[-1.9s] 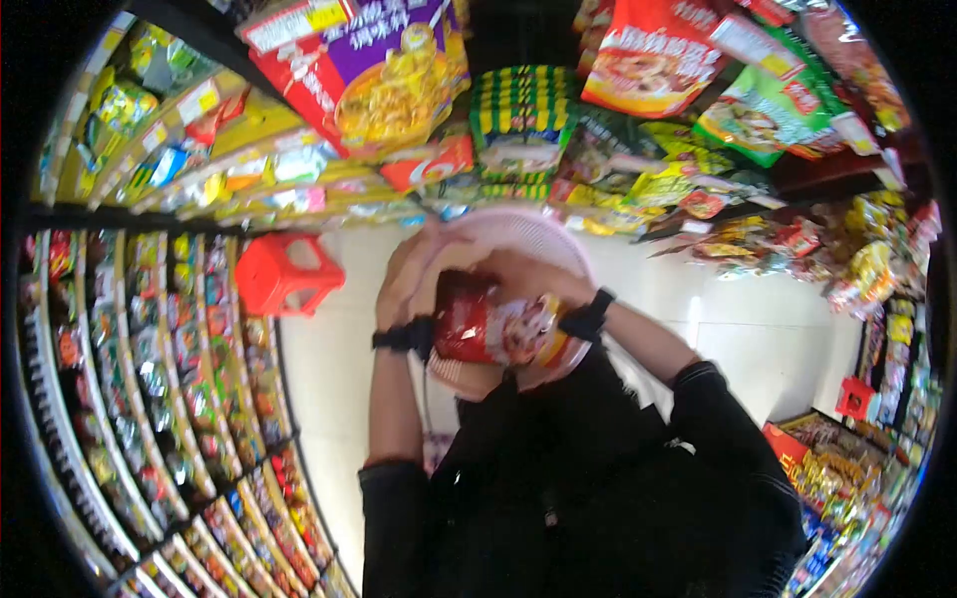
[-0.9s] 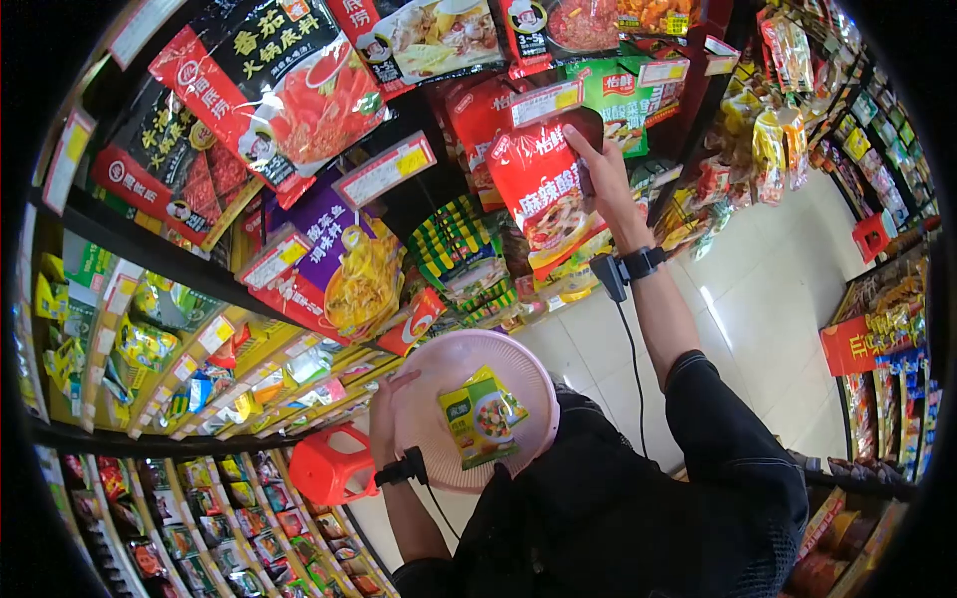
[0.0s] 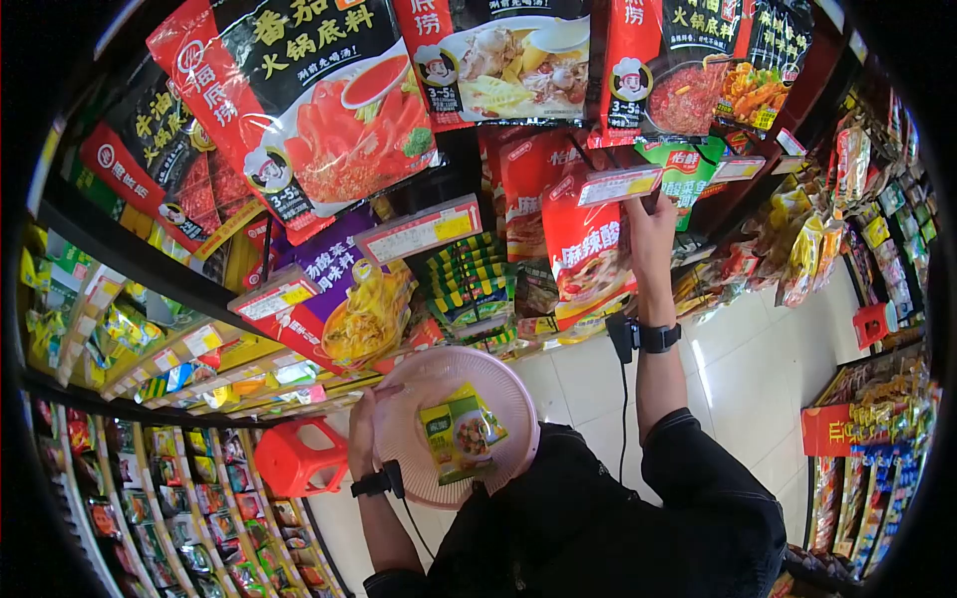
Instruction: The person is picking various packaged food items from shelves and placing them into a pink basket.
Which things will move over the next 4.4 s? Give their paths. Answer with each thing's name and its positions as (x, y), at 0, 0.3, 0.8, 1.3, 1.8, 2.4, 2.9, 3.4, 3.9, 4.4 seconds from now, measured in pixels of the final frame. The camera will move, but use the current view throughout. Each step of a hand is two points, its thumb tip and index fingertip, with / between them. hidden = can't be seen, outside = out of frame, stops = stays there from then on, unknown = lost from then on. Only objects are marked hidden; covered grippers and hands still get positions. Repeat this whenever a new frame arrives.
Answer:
pink plastic basket: (453, 426) (449, 426) (443, 423) (437, 422) (439, 421) (444, 423) (441, 424) (439, 424) (440, 425) (432, 445)
red fish seasoning pouch: (595, 247) (584, 234) (599, 244) (581, 224) (586, 231) (580, 233) (579, 242) (574, 215) (555, 202) (549, 225)
green and yellow Knorr bouillon packet: (458, 440) (456, 438) (448, 435) (443, 433) (444, 432) (450, 434) (447, 434) (445, 433) (446, 436) (433, 456)
yellow chicken bouillon packet: (481, 413) (480, 414) (474, 412) (469, 409) (472, 411) (478, 413) (475, 414) (473, 413) (472, 415) (454, 433)
left hand: (366, 382)/(398, 386) (365, 380)/(398, 385) (363, 379)/(392, 385) (356, 384)/(382, 387) (359, 381)/(384, 384) (368, 383)/(389, 385) (366, 386)/(385, 388) (364, 388)/(383, 390) (370, 394)/(382, 390) (378, 414)/(386, 406)
right hand: (626, 182)/(621, 182) (630, 193)/(630, 183) (625, 177)/(620, 163) (620, 166)/(620, 168) (624, 184)/(624, 169) (617, 184)/(619, 160) (613, 190)/(619, 182) (614, 165)/(629, 162) (599, 149)/(611, 147) (501, 366)/(490, 353)

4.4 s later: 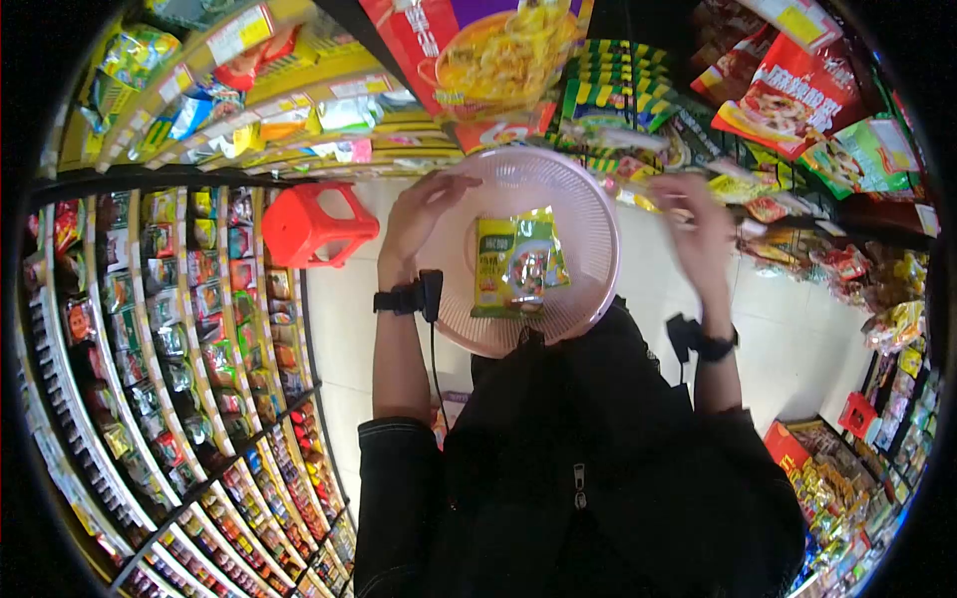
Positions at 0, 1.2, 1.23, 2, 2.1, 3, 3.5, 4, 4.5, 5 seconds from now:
pink plastic basket: (516, 251) (373, 324) (368, 323) (272, 256) (270, 244) (247, 255) (249, 250) (251, 243) (254, 242) (261, 238)
green and yellow Knorr bouillon packet: (511, 266) (347, 309) (342, 304) (239, 229) (221, 207) (217, 211) (207, 217) (174, 209) (164, 204) (168, 187)
yellow chicken bouillon packet: (550, 247) hidden hidden hidden hidden (255, 250) (258, 258) (262, 249) (264, 243) (273, 233)
left hand: (461, 187)/(473, 181) (317, 290)/(326, 277) (312, 290)/(321, 277) (229, 233)/(241, 226) (229, 220)/(241, 213) (231, 220)/(240, 204) (224, 203)/(238, 194) (224, 202)/(233, 190) (229, 200)/(233, 193) (235, 197)/(240, 193)
right hand: (664, 197)/(661, 175) (383, 270)/(372, 262) (378, 266)/(369, 258) (274, 233)/(278, 207) (260, 209)/(267, 185) (248, 192)/(267, 178) (226, 239)/(240, 219) (191, 236)/(210, 199) (187, 236)/(205, 207) (186, 209)/(210, 171)

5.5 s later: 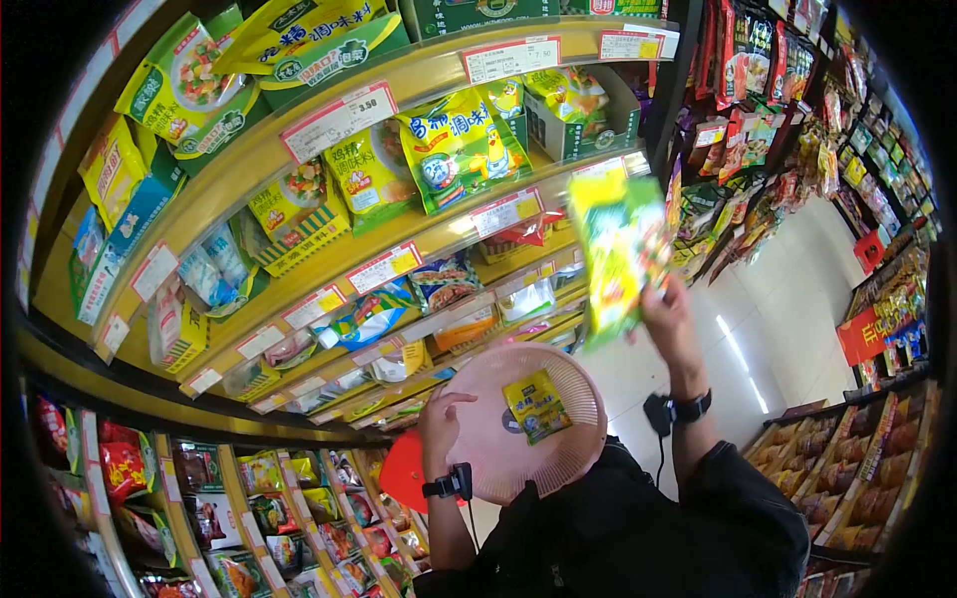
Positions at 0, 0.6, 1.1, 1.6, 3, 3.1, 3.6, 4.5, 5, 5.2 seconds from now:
pink plastic basket: (522, 422) (521, 420) (517, 419) (521, 415) (489, 442) (487, 447) (477, 455) (481, 448) (489, 442) (492, 438)
green and yellow Knorr bouillon packet: (621, 251) (569, 89) hidden hidden (591, 100) stops
yellow chicken bouillon packet: (537, 405) (537, 404) (530, 404) (528, 408) (423, 194) (399, 121) (213, 45) (154, 124) outside (304, 2)
left hand: (452, 407)/(470, 393) (450, 407)/(470, 396) (449, 408)/(467, 396) (455, 405)/(474, 394) (421, 441)/(433, 432) (419, 446)/(431, 437) (411, 460)/(420, 449) (413, 457)/(421, 450) (420, 446)/(429, 440) (426, 441)/(434, 437)
right hand: (644, 276)/(638, 250) (586, 72)/(608, 58) (625, 131)/(630, 113) (533, 413)/(526, 368) (427, 271)/(426, 234) (401, 201)/(410, 167) (237, 74)/(260, 47) (186, 128)/(224, 99) outside (352, 8)/outside

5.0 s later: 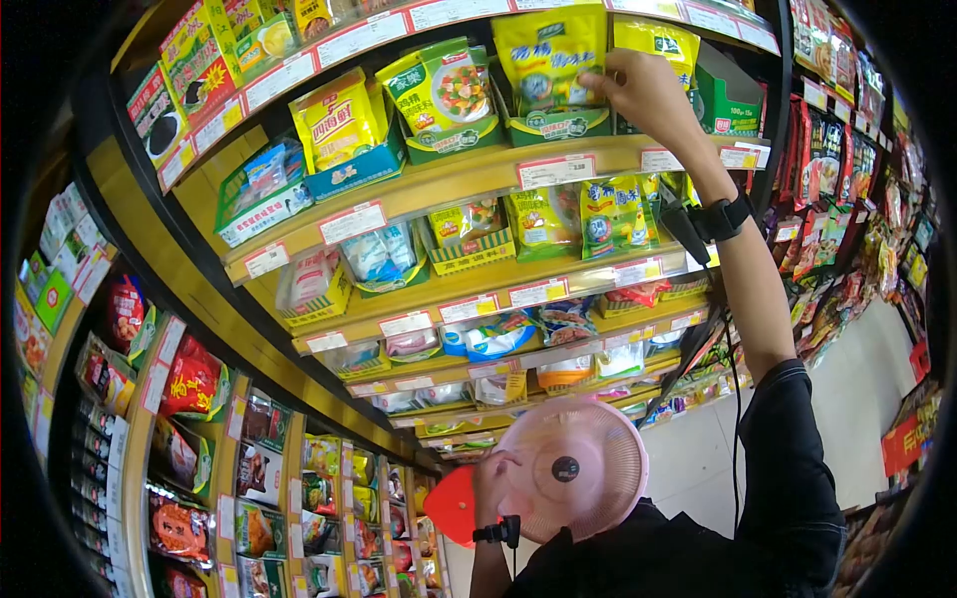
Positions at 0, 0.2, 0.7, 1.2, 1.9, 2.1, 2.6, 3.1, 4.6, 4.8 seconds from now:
pink plastic basket: (568, 469) (572, 467) (563, 472) (605, 501) (700, 472) (743, 464) (800, 444) (832, 401) (835, 389) (836, 389)
yellow chicken bouillon packet: (552, 57) (544, 74) (553, 95) (553, 95) (553, 95) (553, 95) hidden hidden hidden hidden
left hand: (505, 461)/(516, 457) (511, 458)/(521, 455) (497, 470)/(508, 464) (552, 472)/(547, 445) (738, 403)/(720, 410) (787, 406)/(770, 412) (842, 407)/(831, 411) (857, 358)/(849, 364) (837, 331)/(828, 337) (834, 332)/(826, 339)
right hand: (582, 75)/(609, 80) (577, 93)/(603, 88) (628, 378)/(624, 370) (653, 468)/(642, 449) (739, 458)/(733, 442) (779, 464)/(776, 444) (822, 463)/(823, 449) (851, 412)/(847, 404) (839, 366)/(833, 363) (841, 364)/(835, 362)

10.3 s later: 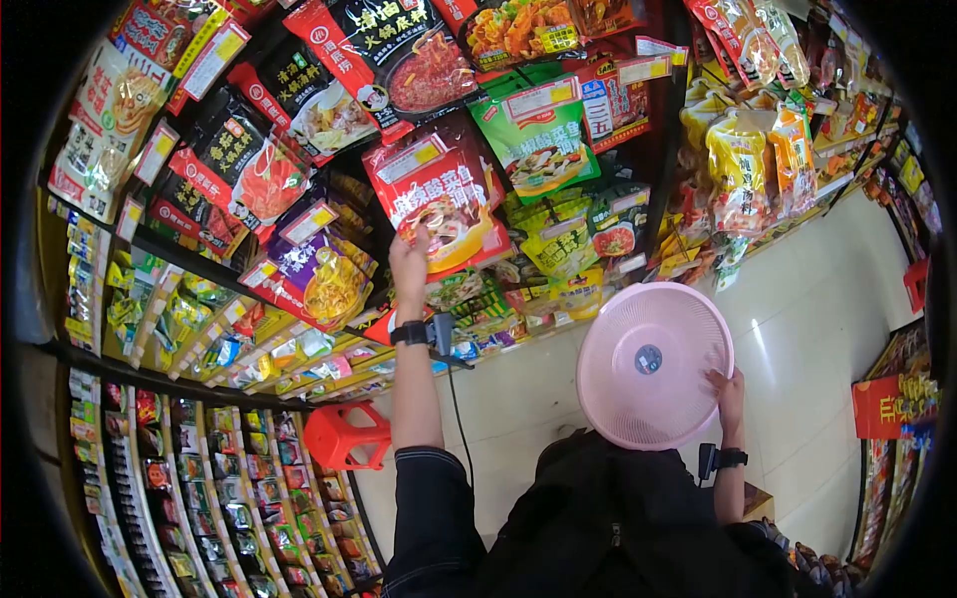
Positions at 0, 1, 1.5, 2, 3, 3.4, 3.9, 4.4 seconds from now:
pink plastic basket: (655, 365) (610, 373) (619, 372) (624, 367) (610, 370) (613, 375) (626, 381) (630, 387)
red fish seasoning pouch: (438, 202) (615, 365) (614, 367) (619, 362) (610, 363) (658, 365) (669, 362) (672, 363)
purple and red soup seasoning pouch: (314, 278) (314, 278) (314, 278) (315, 280) (445, 368) (621, 358) (634, 371) (636, 376)
left hand: (423, 222)/(425, 212) (587, 353)/(589, 339) (352, 310)/(345, 308) (328, 312)/(317, 316) (405, 381)/(404, 362) (593, 378)/(592, 368) (654, 291)/(638, 278) (647, 314)/(636, 312)
right hand: (713, 365)/(712, 352) (675, 352)/(666, 340) (680, 352)/(671, 341) (686, 355)/(678, 343) (672, 354)/(665, 342) (676, 359)/(669, 344) (685, 357)/(680, 344) (757, 283)/(748, 267)

